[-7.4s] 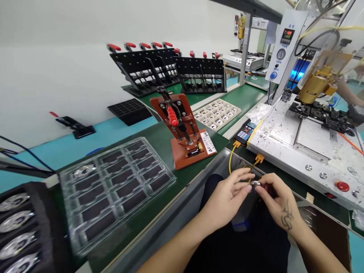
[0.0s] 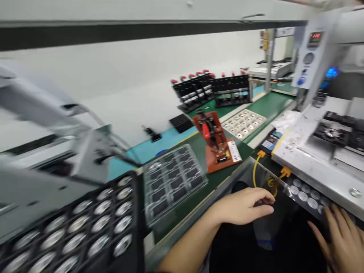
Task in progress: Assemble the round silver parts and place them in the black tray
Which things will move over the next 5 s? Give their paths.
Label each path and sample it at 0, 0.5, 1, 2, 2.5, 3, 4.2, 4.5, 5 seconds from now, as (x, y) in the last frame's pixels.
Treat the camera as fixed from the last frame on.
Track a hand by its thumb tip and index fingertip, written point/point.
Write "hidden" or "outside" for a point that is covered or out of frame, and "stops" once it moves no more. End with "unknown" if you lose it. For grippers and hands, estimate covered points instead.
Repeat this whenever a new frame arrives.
silver watch case: (331, 133) hidden hidden (338, 131) (347, 108) (336, 129) (299, 200) (293, 207) (284, 208)
silver watch case: (154, 167) (143, 170) (194, 171) outside (356, 131) (337, 130) (349, 116) (349, 116) hidden
round silver disc: hidden hidden hidden hidden hidden hidden hidden (316, 210) (298, 212)
left hand: (273, 211)/(277, 206) (158, 162)/(155, 158) (201, 166)/(196, 167) (329, 135)/(329, 126) (342, 118)/(341, 107) (320, 138)/(326, 122) (304, 214)/(295, 188) (290, 201)/(292, 196) (280, 205)/(286, 196)

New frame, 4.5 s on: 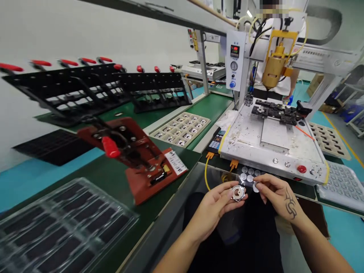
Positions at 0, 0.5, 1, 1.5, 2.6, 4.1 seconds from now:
silver watch case: (238, 193) (232, 198) (233, 202) (236, 203) (231, 193) (189, 166)
round silver disc: (256, 187) (245, 196) (247, 198) (237, 203) (231, 193) (189, 166)
red-handled press lever: (110, 146) (110, 146) (110, 146) (110, 146) (110, 146) (68, 84)
left hand: (235, 190)/(239, 184) (228, 198)/(234, 187) (228, 199)/(235, 190) (232, 202)/(238, 190) (230, 196)/(228, 186) (12, 83)/(42, 87)
right hand: (257, 184)/(253, 182) (247, 192)/(247, 193) (248, 193)/(252, 202) (238, 199)/(245, 205) (233, 192)/(237, 196) (190, 173)/(189, 163)

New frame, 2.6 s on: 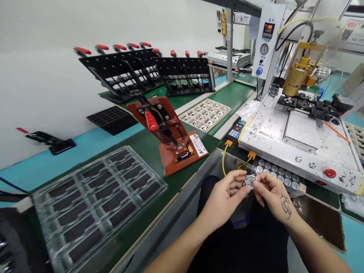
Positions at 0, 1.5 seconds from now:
silver watch case: (250, 182) (212, 148)
round silver disc: (250, 182) (212, 148)
red-handled press lever: (151, 121) (111, 55)
left hand: (249, 184)/(248, 174) (88, 51)/(106, 59)
right hand: (253, 181)/(254, 186) (213, 155)/(212, 146)

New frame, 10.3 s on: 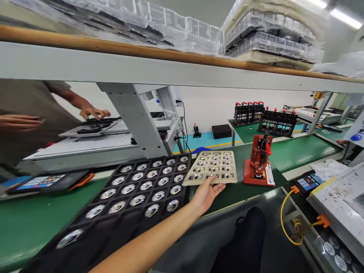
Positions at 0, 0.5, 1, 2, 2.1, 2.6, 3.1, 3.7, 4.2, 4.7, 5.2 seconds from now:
silver watch case: hidden hidden hidden outside outside outside (355, 193) outside outside outside outside
silver watch case: (227, 176) (230, 184) (247, 182) outside outside outside outside outside outside outside hidden
beige compartment tray: (212, 168) (276, 153) stops
left hand: (216, 176)/(218, 173) (227, 190)/(225, 193) (244, 183)/(246, 185) outside outside outside (352, 199)/(361, 189) outside outside outside outside

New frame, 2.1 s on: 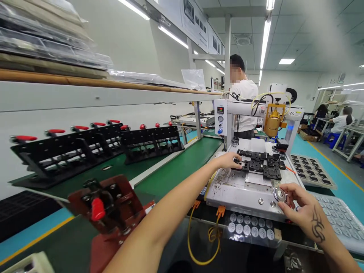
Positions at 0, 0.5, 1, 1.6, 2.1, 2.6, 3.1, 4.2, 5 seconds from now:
silver watch case: (241, 163) (234, 153) (212, 191) (247, 234) (262, 243) (263, 244) (258, 240) (220, 258) (223, 261)
silver watch case: (279, 195) (244, 162) (239, 164) (245, 161) (245, 161) (245, 161) hidden hidden hidden
round silver disc: hidden hidden hidden hidden (269, 234) (276, 254) (279, 244) (228, 259) (223, 262)
left hand: (242, 168)/(241, 162) (236, 159)/(236, 152) (212, 198)/(214, 185) (245, 246)/(248, 228) (260, 255)/(266, 242) (263, 255)/(267, 243) (262, 251)/(259, 233) (215, 258)/(225, 243) (220, 262)/(228, 245)
right hand: (278, 200)/(277, 188) (244, 167)/(246, 163) (239, 164)/(241, 164) (301, 212)/(309, 216) (271, 236)/(268, 229) (279, 257)/(273, 255) (278, 241)/(278, 237) (230, 250)/(235, 261) (227, 256)/(231, 265)

